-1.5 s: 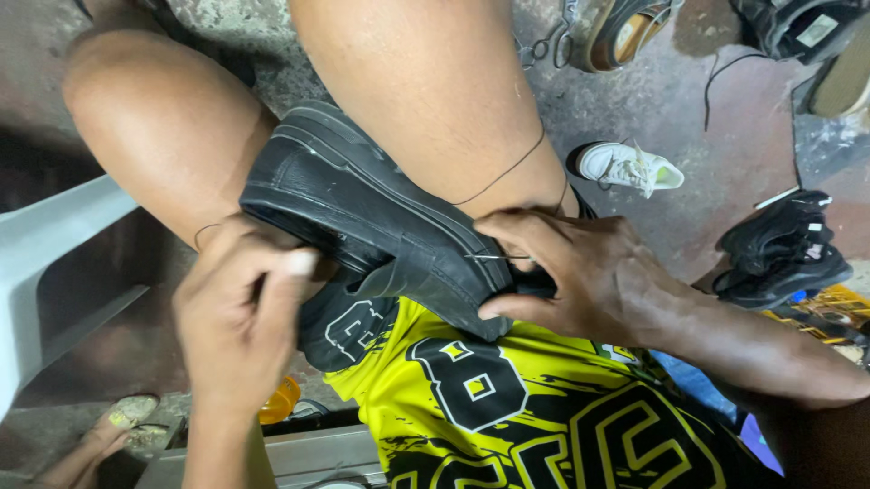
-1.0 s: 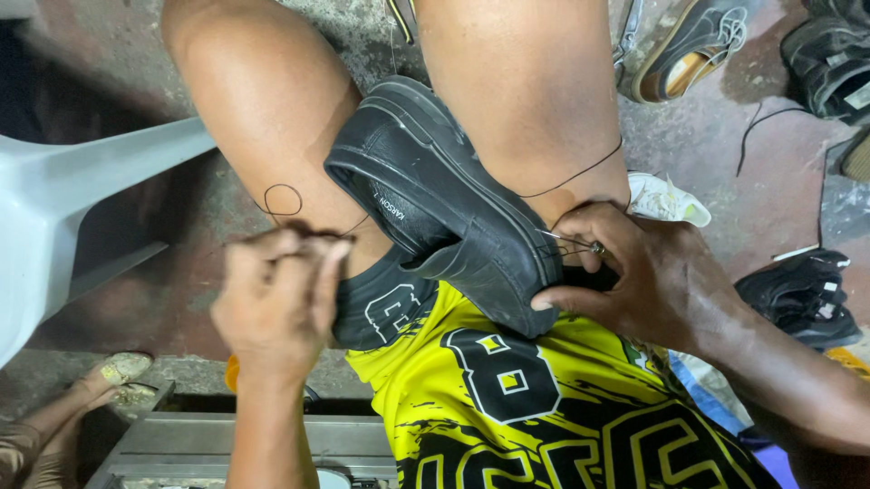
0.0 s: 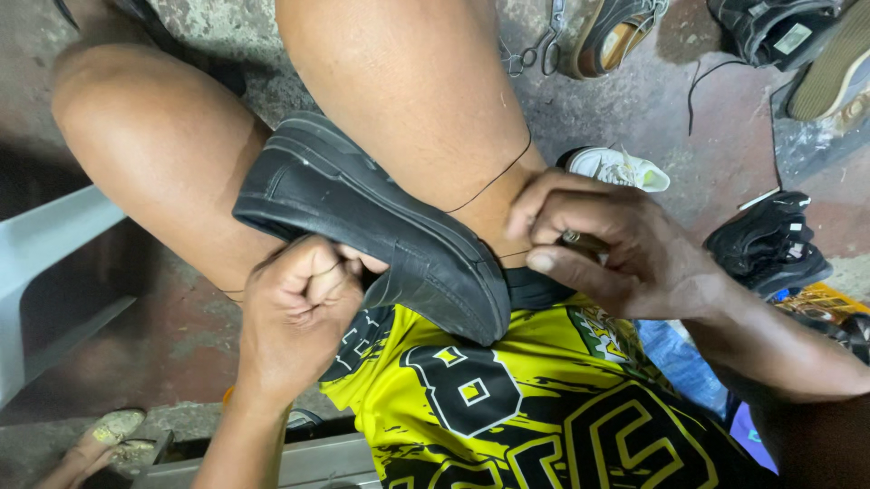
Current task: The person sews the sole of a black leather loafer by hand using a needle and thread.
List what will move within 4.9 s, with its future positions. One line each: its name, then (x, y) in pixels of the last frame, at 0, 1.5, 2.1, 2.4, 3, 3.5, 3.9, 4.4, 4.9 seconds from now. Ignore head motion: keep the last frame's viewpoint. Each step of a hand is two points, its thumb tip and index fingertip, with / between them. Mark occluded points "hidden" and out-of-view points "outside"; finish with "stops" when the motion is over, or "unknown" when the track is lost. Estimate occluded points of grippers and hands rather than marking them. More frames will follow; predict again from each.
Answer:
stitching awl with brass handle: (571, 238) hidden (487, 258) (477, 251) (482, 248) (476, 252) (467, 252) (515, 236) (486, 240)
left hand: (358, 271)/(323, 291) (423, 265)/(425, 263) (423, 266)/(424, 265) (428, 260)/(423, 271) (430, 266)/(424, 268) (431, 261)/(429, 255) (382, 271)/(366, 286) (352, 295)/(331, 266) (336, 244)/(359, 254)
right hand: (533, 261)/(547, 264) (572, 231)/(544, 228) (525, 275)/(485, 245) (510, 266)/(480, 236) (521, 250)/(475, 238) (498, 248)/(486, 240) (482, 245)/(472, 231) (505, 245)/(514, 237) (496, 253)/(508, 238)

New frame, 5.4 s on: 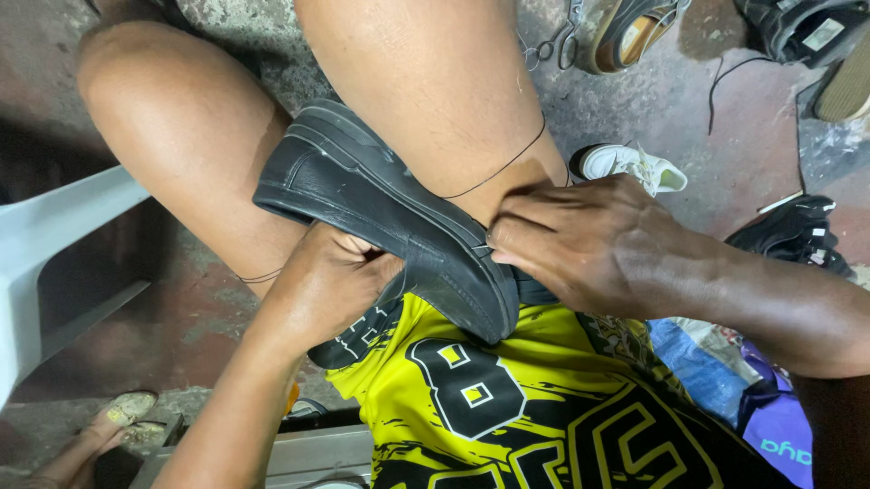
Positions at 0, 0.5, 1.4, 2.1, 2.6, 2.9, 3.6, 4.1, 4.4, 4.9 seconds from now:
black leather loafer: (387, 217) (389, 217) (365, 212) (378, 203) (366, 206) (365, 206) (388, 210) (386, 216) (392, 216) (389, 223)
stitching awl with brass handle: (489, 247) (503, 248) (531, 249) (559, 249) (544, 246) (537, 244) (515, 240) (510, 238) (523, 255) (521, 239)
black sewing thread: (503, 168) (500, 165) (501, 169) (526, 146) (503, 152) (513, 203) (508, 163) (506, 163) (504, 166) (503, 171)
left hand: (415, 252)/(428, 246) (407, 257)/(423, 238) (514, 270)/(487, 237) (514, 283)/(500, 165) (517, 289)/(453, 151) (518, 281)/(449, 142) (269, 276)/(244, 335) (282, 261)/(288, 242) (399, 264)/(381, 257) (221, 271)/(222, 319)
right hand: (505, 257)/(510, 247) (491, 294)/(508, 239) (539, 264)/(599, 223) (520, 276)/(521, 269) unknown

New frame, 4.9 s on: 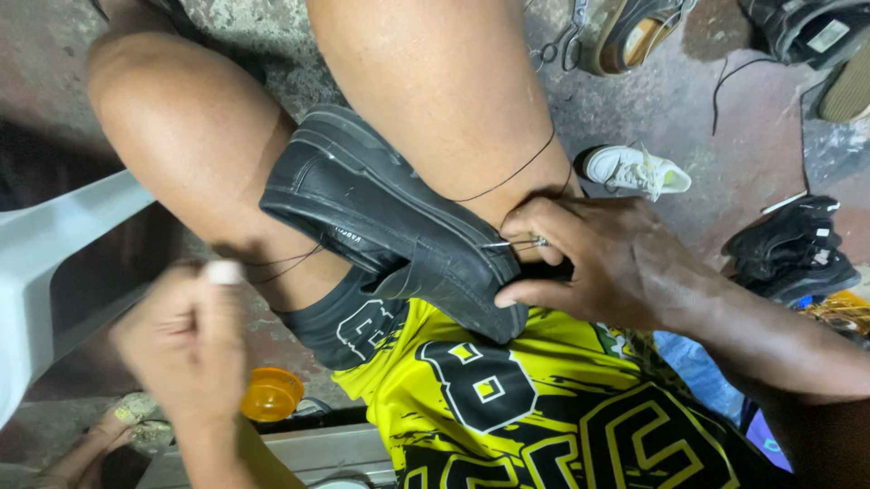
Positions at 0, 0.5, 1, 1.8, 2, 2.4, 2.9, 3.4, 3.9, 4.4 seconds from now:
black leather loafer: (397, 224) (414, 221) (413, 221) (395, 213) (393, 208) (395, 204) (386, 216) (385, 211) (376, 203) (374, 201)
stitching awl with brass handle: (527, 243) (548, 232) (546, 233) (558, 214) (512, 229) (472, 224) (535, 187) (487, 248) (474, 238) (466, 228)
black sewing thread: (511, 175) (531, 172) (532, 172) (511, 169) (521, 158) (552, 166) (460, 193) (497, 168) stops
left hand: (229, 269)/(228, 316) (285, 259)/(262, 255) (337, 275)/(340, 242) (392, 260)/(383, 254) (410, 252)/(406, 250) (427, 259)/(419, 260) (433, 249)/(417, 248) (424, 247)/(421, 251) (423, 242)/(419, 242) (425, 239)/(412, 260)
right hand: (503, 307)/(516, 231) (515, 300)/(531, 228) (518, 301)/(528, 229) (539, 219)/(541, 245) (475, 251)/(496, 257) (425, 226)/(459, 237) (525, 179)/(501, 205) (532, 260)/(498, 244) (517, 257)/(478, 230) (514, 251)/(478, 219)

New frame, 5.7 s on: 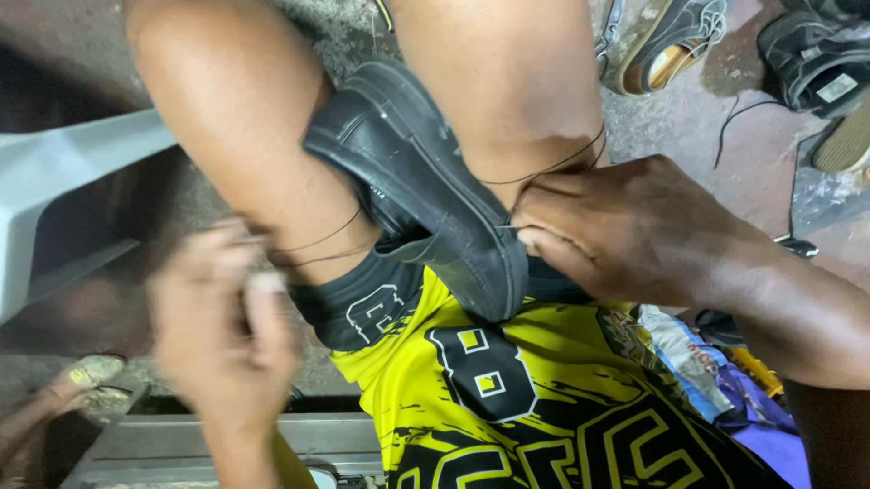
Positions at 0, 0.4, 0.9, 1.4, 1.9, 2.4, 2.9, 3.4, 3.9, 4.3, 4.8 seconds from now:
black leather loafer: (421, 190) (435, 200) (419, 199) (422, 194) (413, 197) (420, 182) (434, 178) (441, 185) (441, 185) (429, 179) (413, 191)
stitching awl with brass handle: (517, 228) (567, 211) (518, 229) (513, 227) (530, 214) (607, 219) (552, 252) (606, 220) (622, 230) (568, 185) (587, 203)
black sewing thread: (546, 168) (521, 176) (537, 165) (536, 165) (525, 169) (529, 212) (545, 170) (536, 171) (556, 161) (551, 200) (527, 170)
left hand: (271, 272)/(260, 251) (316, 266)/(316, 270) (435, 244)/(426, 247) (438, 237)/(438, 230) (434, 238)/(429, 232) (506, 257)/(480, 225) (504, 220)/(502, 213) (441, 198)/(451, 179) (522, 267)/(528, 180) (568, 290)/(520, 133) (560, 278)/(497, 120)
right hand: (530, 236)/(535, 232) (566, 220)/(554, 208) (532, 244)/(543, 230) (540, 233)/(536, 222) (535, 232)/(569, 187) (576, 239)/(630, 204) (536, 281)/(537, 218) (579, 240)/(589, 229) (587, 263)/(587, 256) (605, 180)/(603, 178) (708, 202)/(679, 173)

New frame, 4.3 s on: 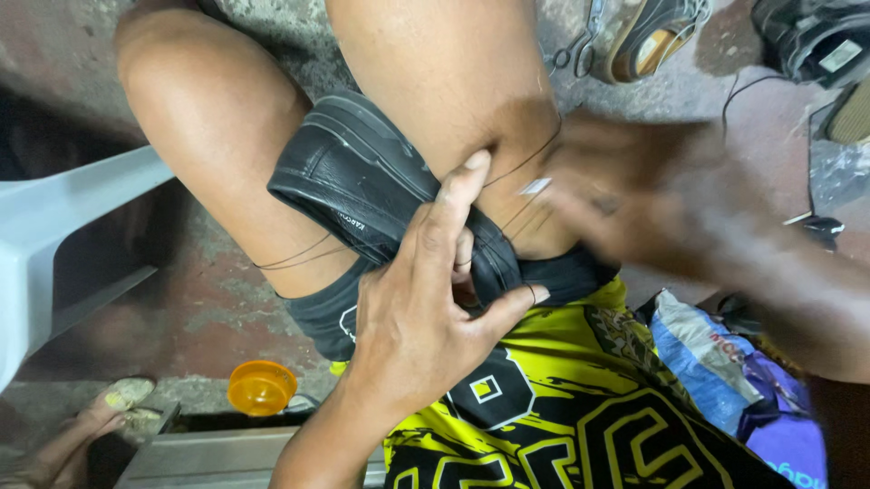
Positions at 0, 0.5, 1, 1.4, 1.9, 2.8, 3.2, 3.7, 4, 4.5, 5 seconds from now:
black leather loafer: (383, 204) (373, 216) (387, 224) (384, 219) (392, 218) (392, 216) (397, 218) (380, 208) (384, 203) (399, 223) (372, 208)
stitching awl with brass handle: (538, 187) (554, 206) (576, 230) (513, 243) (537, 240) (567, 227) (563, 248) (474, 228) (469, 205) (566, 227) (485, 249)
black sewing thread: (523, 204) (502, 173) (504, 210) (502, 175) (508, 171) (507, 176) (508, 178) (504, 160) (540, 155) (489, 209) (489, 179)
left hand: (538, 297)/(464, 151) (528, 286)/(441, 139) (337, 287)/(328, 273) (150, 271)/(144, 335) (403, 254)/(382, 237) (374, 240)/(352, 272) (391, 249)/(391, 242) (416, 251)/(398, 254) (424, 262)/(398, 272) (432, 254)/(395, 288) (426, 262)/(411, 261)
right hand: (575, 179)/(573, 177) (688, 188)/(655, 161) (561, 259)/(537, 197) (463, 280)/(473, 215) (509, 286)/(498, 180) (531, 246)/(549, 249) (558, 207)/(551, 236) (436, 245)/(463, 253) (420, 209)/(453, 225) (563, 184)/(522, 204) (531, 262)/(501, 241)

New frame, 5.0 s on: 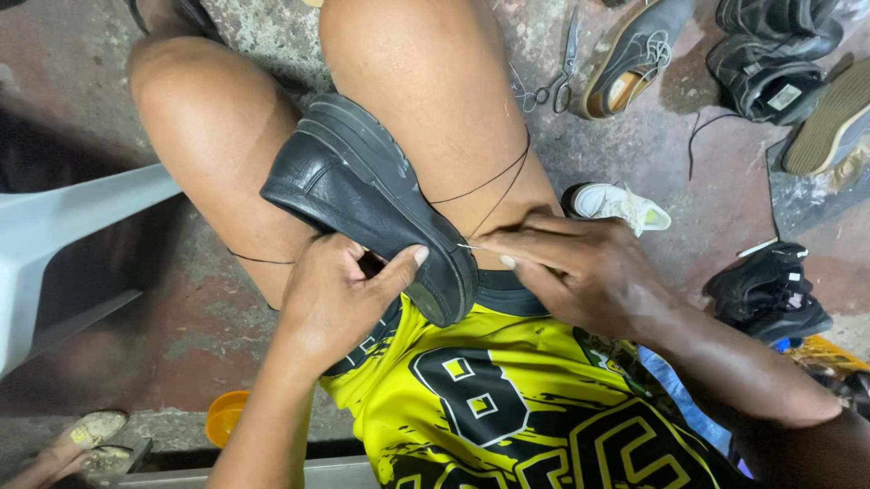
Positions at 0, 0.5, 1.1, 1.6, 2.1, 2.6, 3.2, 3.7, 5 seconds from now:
black leather loafer: (374, 204) (370, 194) (370, 192) (366, 193) (373, 199) (375, 197) (374, 189) (373, 192) (356, 182)
stitching awl with brass handle: (478, 246) (464, 239) (461, 236) (447, 239) (463, 237) (489, 232) (463, 240) (462, 241) hidden
black sewing thread: (483, 183) (483, 183) (483, 183) (483, 183) (480, 178) (479, 178) (486, 173) (489, 173) (484, 223)
left hand: (424, 255)/(409, 256) (419, 247)/(406, 255) (427, 247)/(403, 269) (387, 257)/(377, 260) (245, 291)/(236, 274) (306, 294)/(297, 286) (394, 251)/(390, 242) (406, 257)/(403, 237) (470, 270)/(443, 246)
right hand: (522, 259)/(494, 238) (502, 256)/(470, 232) (507, 268)/(471, 226) (461, 242)/(463, 232) (469, 242)/(483, 239) (479, 244)/(485, 236) (474, 248)/(483, 240) (482, 250)/(482, 241) (515, 245)/(582, 215)

